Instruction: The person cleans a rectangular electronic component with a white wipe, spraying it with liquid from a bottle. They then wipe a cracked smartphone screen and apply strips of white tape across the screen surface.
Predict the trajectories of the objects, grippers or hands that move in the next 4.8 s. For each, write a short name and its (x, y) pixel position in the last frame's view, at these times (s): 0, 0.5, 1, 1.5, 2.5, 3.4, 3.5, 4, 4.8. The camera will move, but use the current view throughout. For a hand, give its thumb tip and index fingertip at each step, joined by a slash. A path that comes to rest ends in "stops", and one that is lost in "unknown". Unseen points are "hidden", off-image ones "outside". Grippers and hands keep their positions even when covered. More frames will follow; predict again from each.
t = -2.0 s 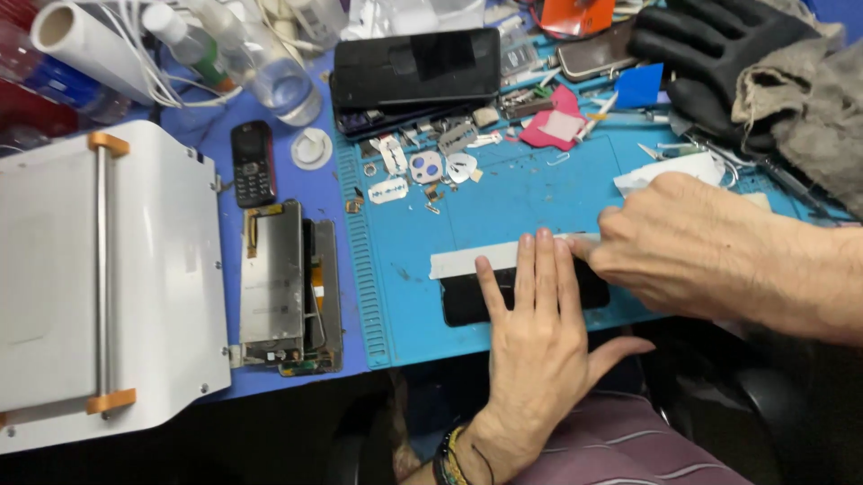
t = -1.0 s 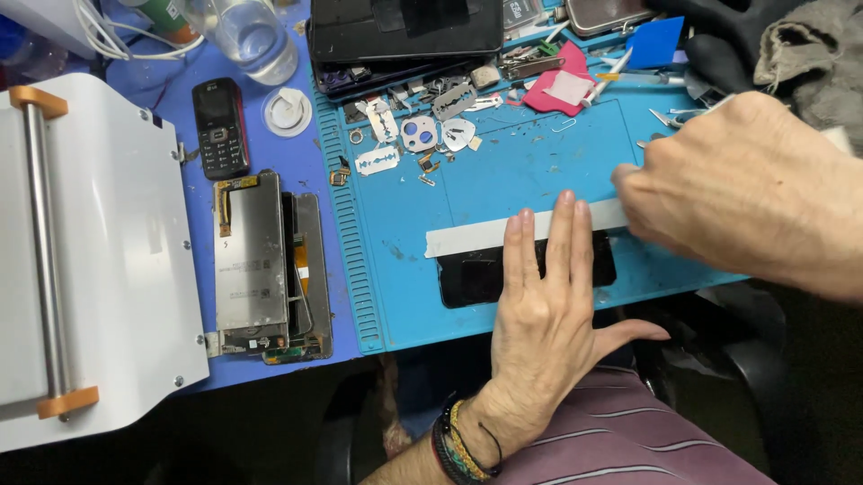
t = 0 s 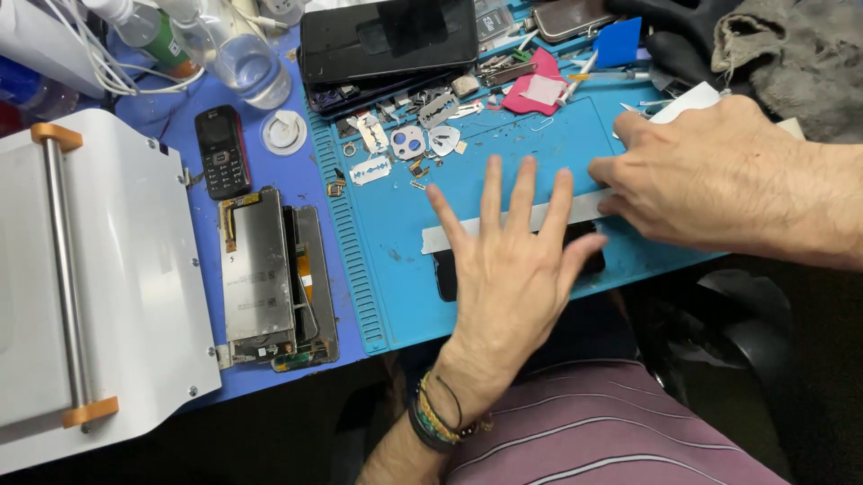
roll of white masking tape: (782, 135) (781, 139) (776, 160) (720, 161) (643, 254) (688, 202) (698, 208) (666, 200) (651, 202)
left hand: (605, 242)/(567, 174) (589, 197)/(593, 186) (602, 193)/(600, 191) (580, 192)/(596, 188) (535, 305)/(534, 293) (404, 295)/(401, 305) (407, 288)/(406, 302) (405, 276)/(404, 291) (406, 277)/(405, 289)
right hand: (620, 198)/(635, 174) (624, 192)/(641, 186) (635, 195)/(654, 200) (647, 199)/(646, 201) (617, 310)/(553, 268) (687, 239)/(634, 221) (675, 247)/(680, 264) (654, 243)/(592, 230) (632, 245)/(579, 229)

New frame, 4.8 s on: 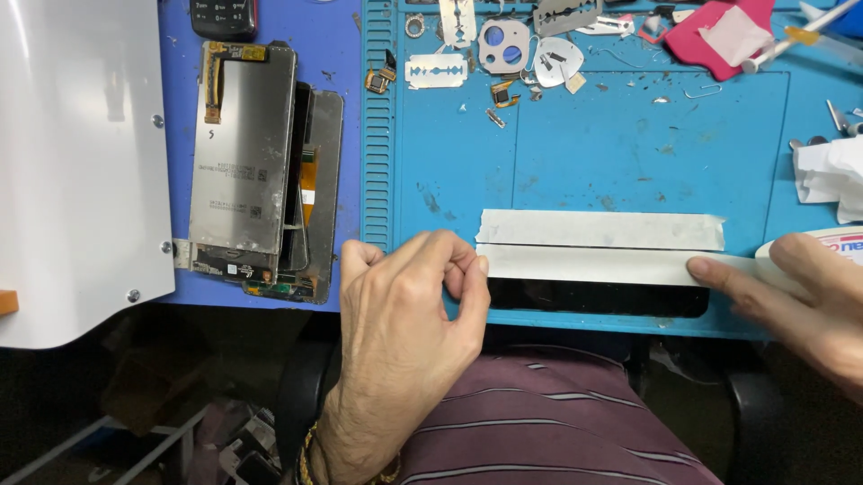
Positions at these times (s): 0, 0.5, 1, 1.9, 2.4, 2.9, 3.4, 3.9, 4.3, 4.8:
roll of white masking tape: (825, 259) (823, 259) (822, 259) (820, 260) (824, 260) (855, 252) outside outside outside outside
strip of white masking tape: (588, 264) (593, 263) (592, 265) (590, 270) (592, 277) (610, 287) (690, 344) (698, 346) (730, 376) (784, 366)
left hand: (474, 265)/(469, 285) (475, 264)/(468, 286) (475, 267)/(469, 283) (468, 262)/(465, 280) (475, 263)/(463, 282) (452, 272)/(448, 245) (632, 380)/(598, 270) (618, 365)/(540, 251) (793, 430)/(737, 268) (700, 379)/(667, 258)
right hand: (754, 293)/(698, 245) (764, 289)/(695, 239) (732, 283)/(694, 241) (728, 282)/(688, 237) (730, 279)/(689, 235) (760, 277)/(693, 237) (763, 284)/(719, 239) (765, 283)/(719, 236) (774, 285)/(740, 237) (796, 292)/(751, 231)

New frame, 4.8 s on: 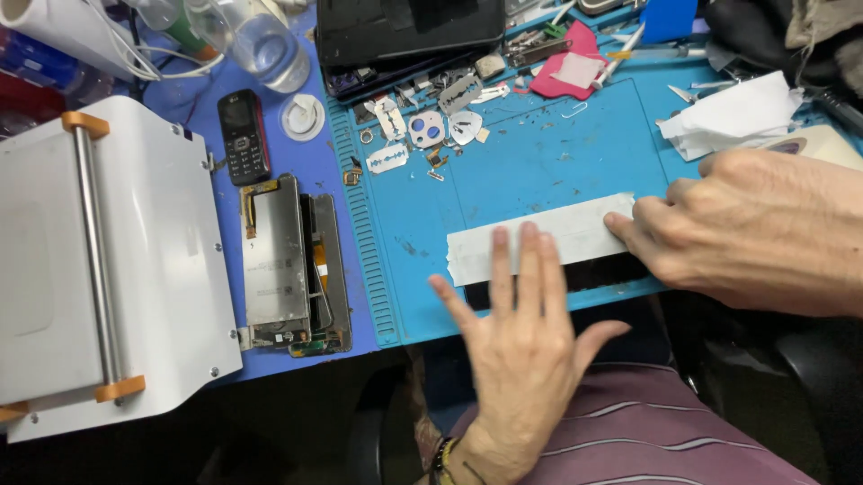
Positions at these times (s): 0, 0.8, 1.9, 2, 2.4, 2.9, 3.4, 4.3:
roll of white masking tape: (796, 151) outside outside outside outside (796, 190) (776, 230) (825, 233)
strip of white masking tape: (545, 252) (511, 295) stops
left hand: (631, 329)/(548, 238) (666, 324)/(631, 214) (635, 235)/(646, 219) (644, 228)/(648, 216) (649, 227)/(648, 224) (643, 229)/(640, 230) (637, 229)/(635, 229) (652, 326)/(633, 228)
right hand: (672, 237)/(620, 205) (689, 230)/(706, 214) (696, 223)/(724, 230) (696, 227)/(723, 227) (698, 228)/(720, 235) (688, 236)/(695, 227) (702, 280)/(665, 254) (751, 265)/(718, 234)

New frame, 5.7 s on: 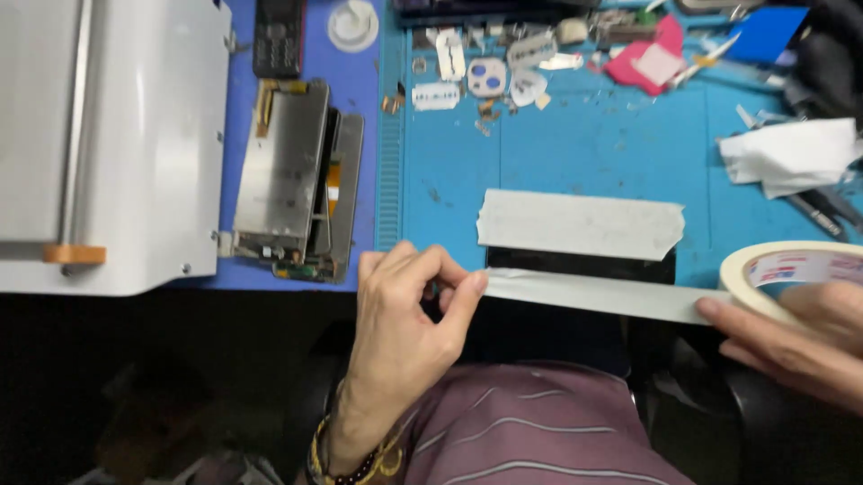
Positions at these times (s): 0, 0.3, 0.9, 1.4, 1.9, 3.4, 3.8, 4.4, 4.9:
roll of white masking tape: (798, 283) (793, 293) (758, 273) (751, 270) (749, 275) (743, 277) (743, 275) (774, 269) (780, 266)
strip of white masking tape: (596, 294) (594, 296) (575, 272) (569, 270) (567, 273) (567, 272) (564, 270) (565, 279) (581, 270)
left hand: (478, 282)/(462, 301) (480, 272)/(466, 292) (480, 251)/(467, 268) (476, 247)/(467, 264) (477, 248)/(469, 261) (475, 245)/(465, 262) (476, 248)/(464, 261) (462, 251)/(462, 249) (555, 326)/(528, 252)
right hand: (790, 350)/(712, 333) (808, 308)/(742, 348) (714, 305)/(670, 270) (706, 307)/(659, 276) (701, 312)/(657, 277) (692, 310)/(655, 277) (690, 302)/(657, 271) (700, 303)/(658, 269) (714, 298)/(662, 265)

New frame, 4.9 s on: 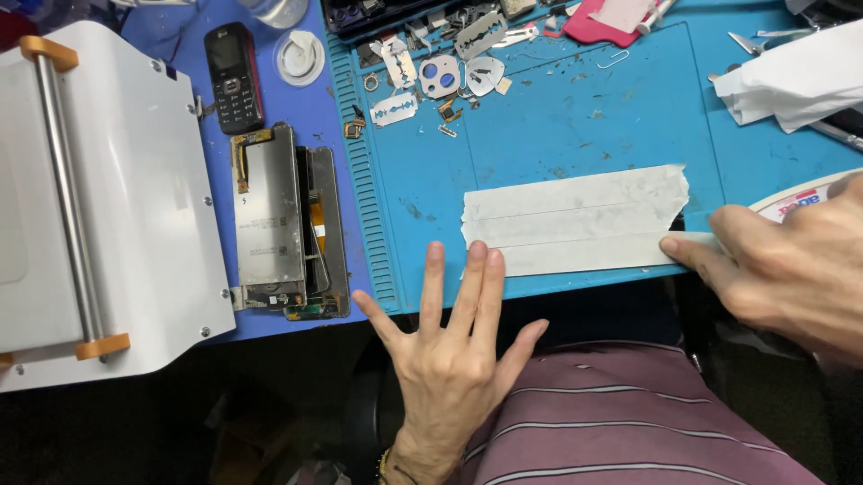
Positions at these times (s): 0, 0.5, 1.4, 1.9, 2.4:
roll of white masking tape: (806, 209) (821, 202) (826, 202) (862, 191) outside
left hand: (550, 322)/(502, 254) (555, 327)/(464, 253) (586, 334)/(511, 243) (704, 338)/(668, 234) (663, 289)/(686, 229)
right hand: (732, 257)/(667, 228) (733, 250)/(670, 228) (738, 254)/(674, 225) (734, 260)/(702, 222) (768, 236)/(803, 250)

